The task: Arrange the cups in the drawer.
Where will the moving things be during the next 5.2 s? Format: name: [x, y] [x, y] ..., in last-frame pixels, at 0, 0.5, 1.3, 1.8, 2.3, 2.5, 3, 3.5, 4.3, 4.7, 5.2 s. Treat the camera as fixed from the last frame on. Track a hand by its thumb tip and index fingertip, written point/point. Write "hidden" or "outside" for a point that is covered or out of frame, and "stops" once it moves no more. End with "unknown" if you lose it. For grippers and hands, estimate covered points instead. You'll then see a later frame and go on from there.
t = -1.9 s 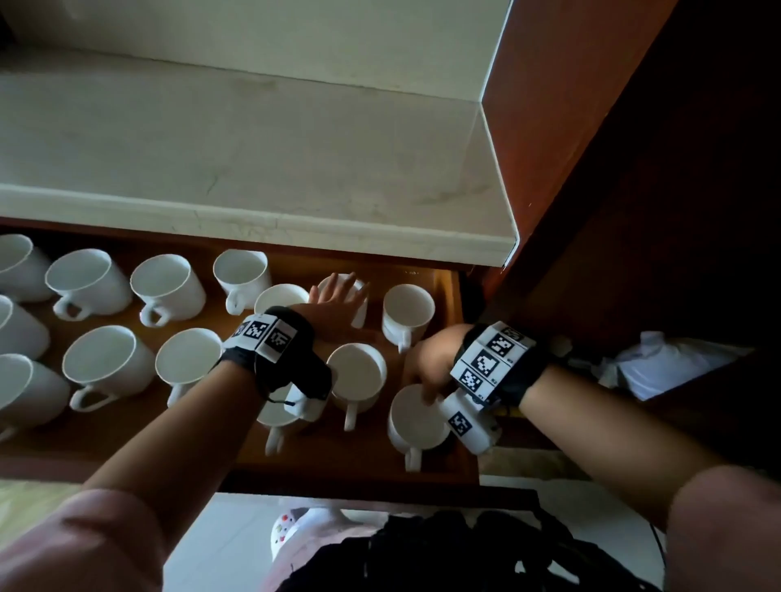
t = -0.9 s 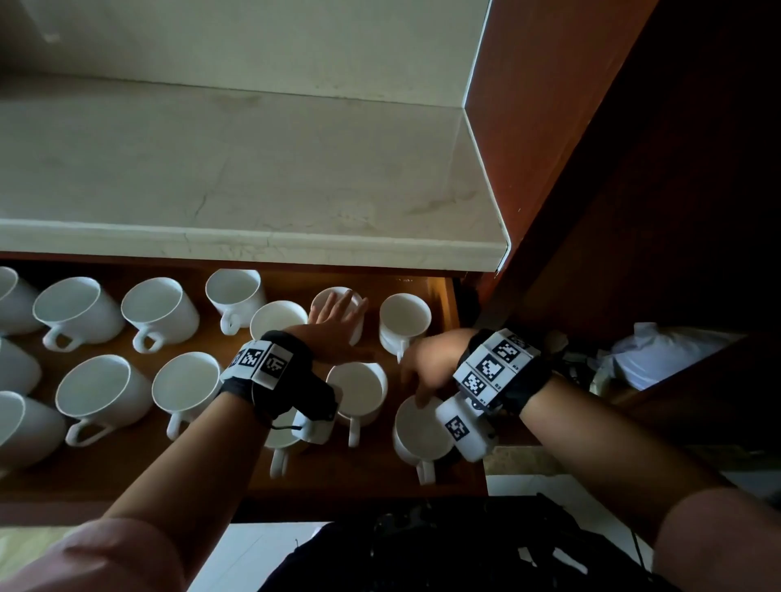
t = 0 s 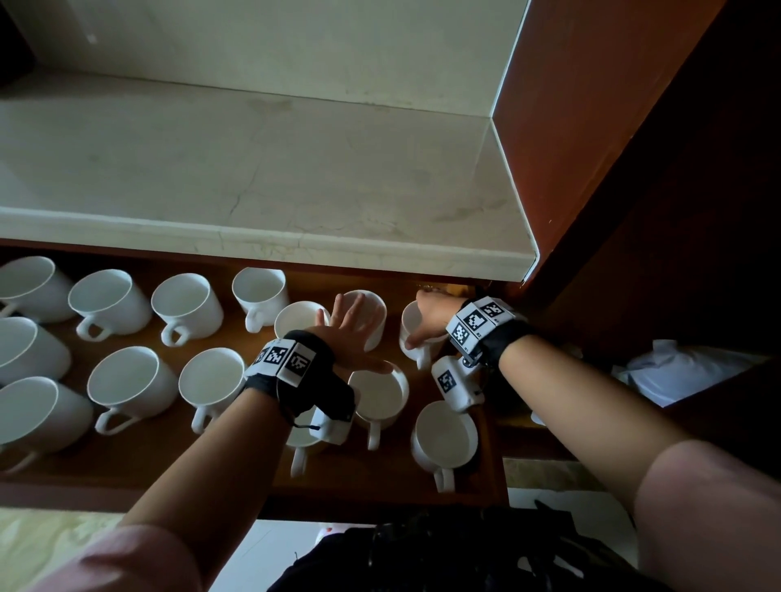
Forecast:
white mug: [422, 331] [427, 353] [434, 361] stops
white mug: [378, 394] [378, 394] [378, 394] [378, 394] [378, 394] [378, 394] [378, 394] [378, 394] [378, 395] [376, 398] [370, 417]
left hand: [391, 371]/[382, 309] [393, 372]/[384, 310] [393, 371]/[381, 310] [392, 370]/[381, 310] [394, 370]/[381, 310] [394, 369]/[381, 310] [391, 369]/[381, 308] [382, 357]/[387, 308] [370, 365]/[386, 356] [356, 368]/[372, 368] [360, 385]/[383, 383]
right hand: [405, 347]/[421, 301] [413, 375]/[424, 335] [421, 383]/[430, 343] [423, 383]/[430, 343] [416, 381]/[430, 343] [418, 381]/[430, 343] [405, 372]/[421, 321] [402, 350]/[424, 324] [399, 352]/[415, 344] [397, 350]/[415, 353] [397, 351]/[414, 347]

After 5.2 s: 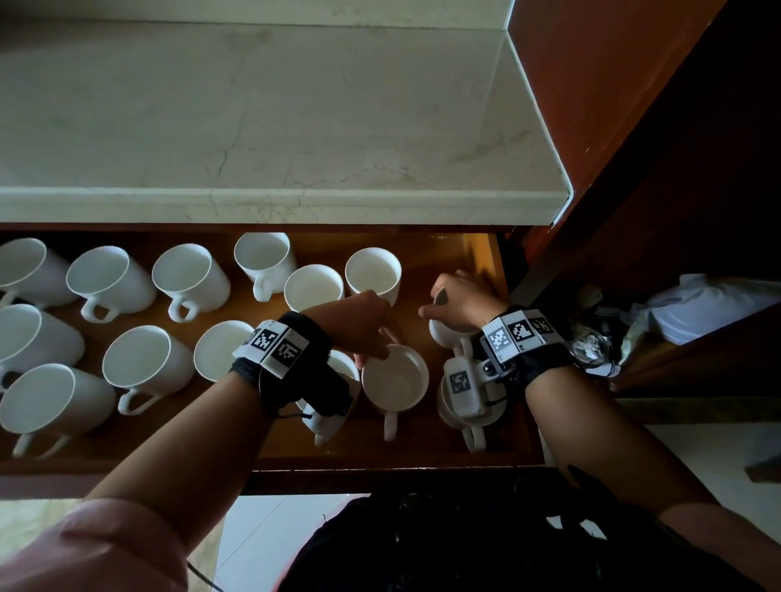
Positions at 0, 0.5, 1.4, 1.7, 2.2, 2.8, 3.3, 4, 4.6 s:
white mug: [373, 273] [373, 273] [373, 273] [373, 273] [376, 281] [378, 284] [385, 305] [385, 310] [385, 313]
left hand: [381, 348]/[405, 345] [379, 358]/[405, 355] [374, 362]/[395, 357] [383, 351]/[397, 344] [387, 302]/[392, 245] [381, 310]/[384, 256] [388, 330]/[395, 277] [387, 341]/[396, 279] [388, 344]/[396, 278]

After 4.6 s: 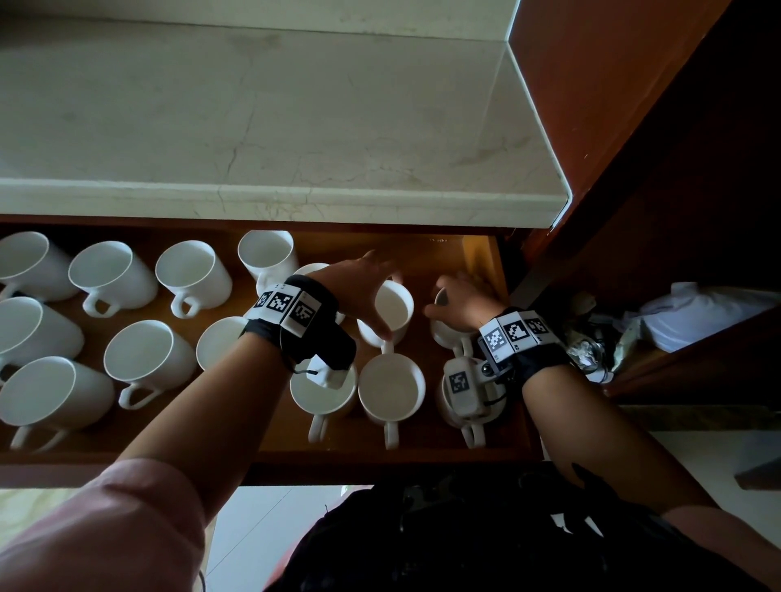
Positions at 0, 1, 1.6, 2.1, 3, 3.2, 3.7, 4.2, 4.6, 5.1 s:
white mug: [323, 387] [326, 386] [312, 383] [308, 391] stops
white mug: [314, 276] [314, 276] [314, 276] [314, 276] [325, 302] [311, 302] [289, 302] [303, 298] [309, 299] [310, 308]
left hand: [390, 341]/[398, 278] [333, 359]/[343, 352] [309, 356]/[309, 354] [304, 368]/[313, 364] [322, 303]/[332, 296] [315, 304]/[329, 280] [307, 312]/[318, 263] [320, 321]/[334, 265] [320, 323]/[337, 270] [316, 332]/[336, 277]
right hand: [423, 308]/[436, 292] [423, 304]/[440, 297] [423, 305]/[437, 302] [423, 305]/[438, 298] [414, 293]/[433, 289] [406, 298]/[427, 281] [340, 309]/[382, 273] [342, 317]/[381, 275] [345, 313]/[377, 283] [347, 314]/[383, 276]

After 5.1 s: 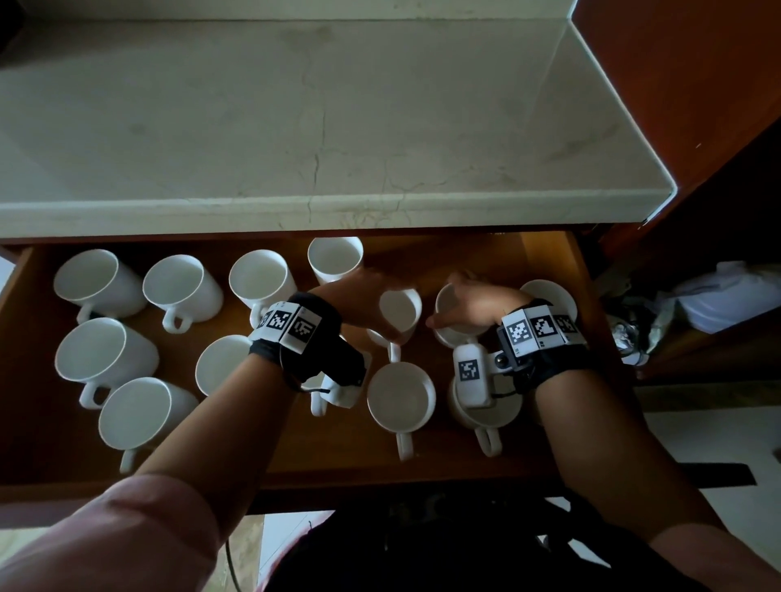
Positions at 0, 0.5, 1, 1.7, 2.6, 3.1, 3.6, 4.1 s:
white mug: [394, 316] [394, 319] [396, 320] [390, 321] [383, 328] stops
white mug: [325, 383] [325, 383] [325, 383] [325, 383] [322, 364] [315, 377] [318, 403] [317, 408]
left hand: [400, 340]/[410, 281] [400, 348]/[410, 287] [401, 348]/[403, 296] [392, 316]/[393, 271] [320, 335]/[338, 328] [315, 346]/[328, 346] [314, 376]/[317, 375] [325, 368]/[345, 356]
right hand: [428, 320]/[454, 278] [428, 319]/[450, 282] [426, 320]/[449, 283] [422, 304]/[431, 274] [346, 320]/[362, 292] stops

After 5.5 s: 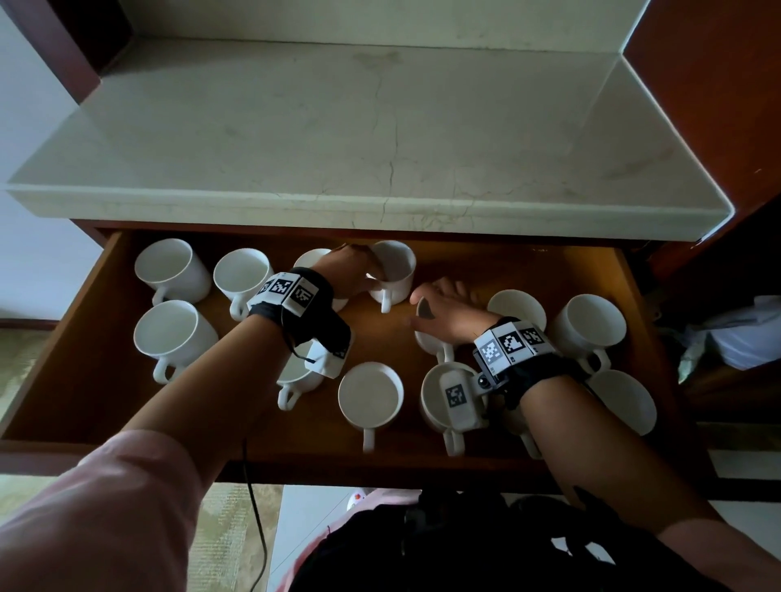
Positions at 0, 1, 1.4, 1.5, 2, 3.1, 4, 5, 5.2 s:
white mug: [438, 327] [438, 328] [437, 327] [436, 327] [435, 327] [437, 326] [432, 310] stops
white mug: [390, 271] [374, 311] [375, 313] [375, 313] [377, 315] [376, 321] stops
left hand: [383, 284]/[384, 277] [364, 331]/[370, 320] [365, 336]/[370, 328] [366, 336]/[369, 329] [368, 337]/[374, 328] [352, 301]/[364, 289] [298, 315]/[310, 311] [299, 334]/[311, 334] [302, 346]/[314, 346]
right hand: [405, 318]/[413, 299] [406, 320]/[414, 300] [404, 320]/[413, 299] [404, 320]/[413, 299] [404, 320]/[413, 299] [405, 320]/[414, 296] [330, 309]/[365, 272] [329, 318]/[352, 294] [330, 318]/[352, 294]

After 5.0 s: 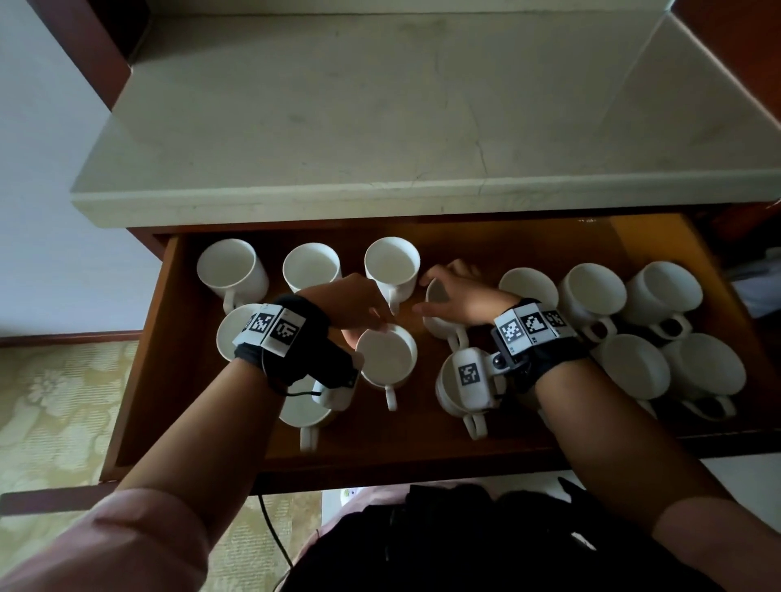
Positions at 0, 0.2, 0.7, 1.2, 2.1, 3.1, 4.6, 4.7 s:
white mug: [386, 358] [392, 371] [395, 389] stops
white mug: [392, 269] [392, 269] [392, 269] [392, 269] [392, 273] [386, 306] stops
left hand: [385, 328]/[393, 326] [391, 340]/[400, 339] [391, 360]/[397, 356] [391, 305]/[404, 300] [383, 290]/[396, 284] [374, 325]/[390, 319] [327, 330]/[334, 324] [330, 332]/[340, 321]
right hand: [412, 309]/[423, 281] [413, 309]/[424, 281] [413, 308]/[424, 282] [413, 309]/[423, 283] [415, 308]/[423, 282] [415, 307]/[422, 282] [410, 296]/[418, 271] [403, 296]/[413, 268]

